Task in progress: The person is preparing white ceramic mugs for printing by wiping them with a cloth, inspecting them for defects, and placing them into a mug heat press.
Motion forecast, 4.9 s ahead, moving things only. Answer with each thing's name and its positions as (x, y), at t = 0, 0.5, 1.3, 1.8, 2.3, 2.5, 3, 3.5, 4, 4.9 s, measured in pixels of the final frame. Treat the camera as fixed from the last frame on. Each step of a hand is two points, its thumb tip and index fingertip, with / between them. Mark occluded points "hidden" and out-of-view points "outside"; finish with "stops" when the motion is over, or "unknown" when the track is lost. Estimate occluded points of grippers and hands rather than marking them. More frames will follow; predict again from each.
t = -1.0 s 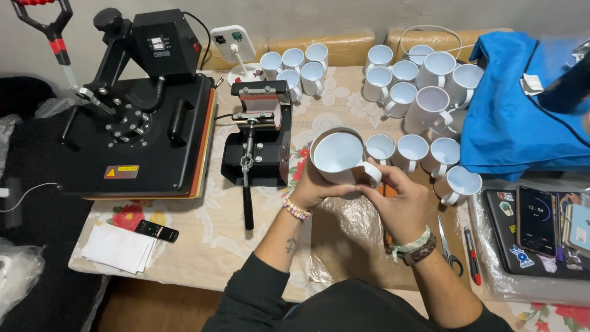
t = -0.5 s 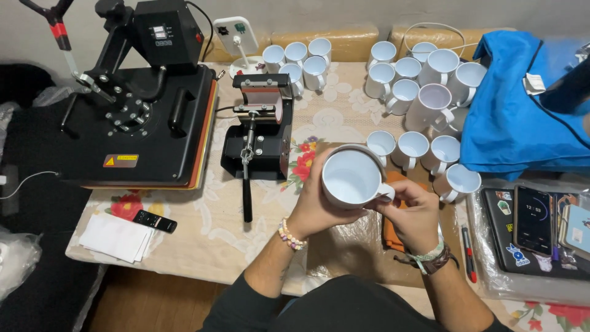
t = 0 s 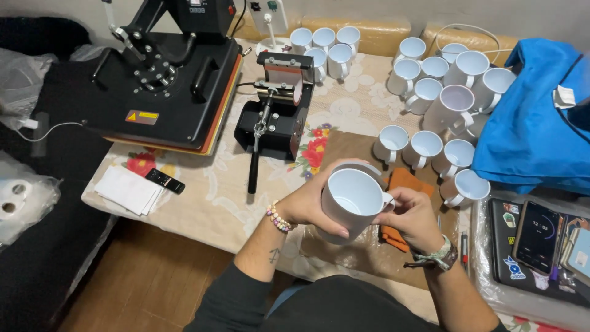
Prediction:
white mug with paper wrap: (353, 201) (371, 191) (323, 115) (323, 99) (317, 98) (315, 97) (310, 92) (298, 86) (282, 81) (280, 77)
black mug press lever: (253, 172) (253, 172) (253, 172) (264, 182) (266, 180) (266, 179) (268, 180) (267, 178) (270, 182) (234, 146)
left hand: (348, 237)/(364, 160) (395, 217)/(346, 167) (266, 186)/(261, 181) (264, 194)/(265, 188) (267, 190)/(264, 189) (267, 191)/(264, 189) (268, 191)/(265, 190) (266, 190)/(264, 187) (272, 196)/(266, 187) (238, 162)/(236, 145)
right hand: (367, 219)/(378, 202) (381, 213)/(393, 210) (342, 130)/(347, 122) (333, 96)/(341, 99) (323, 98)/(331, 99) (320, 98)/(328, 98) (313, 94)/(325, 94) (309, 86)/(312, 86) (296, 79)/(294, 81) (285, 77)/(284, 70)

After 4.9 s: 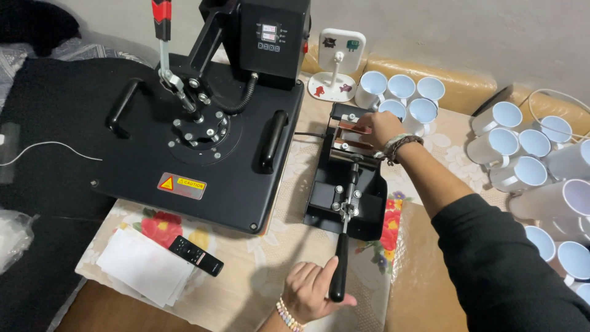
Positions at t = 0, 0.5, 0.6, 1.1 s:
white mug with paper wrap: (355, 136) (369, 135) stops
black mug press lever: (339, 267) (374, 168) (372, 163) (368, 154)
left hand: (356, 303)/(336, 259) (389, 170)/(357, 179) (389, 160)/(360, 169) (383, 142)/(360, 159)
right hand: (361, 136)/(359, 127) (402, 142)/(401, 129) (410, 154)/(409, 141) (404, 246)/(405, 241)

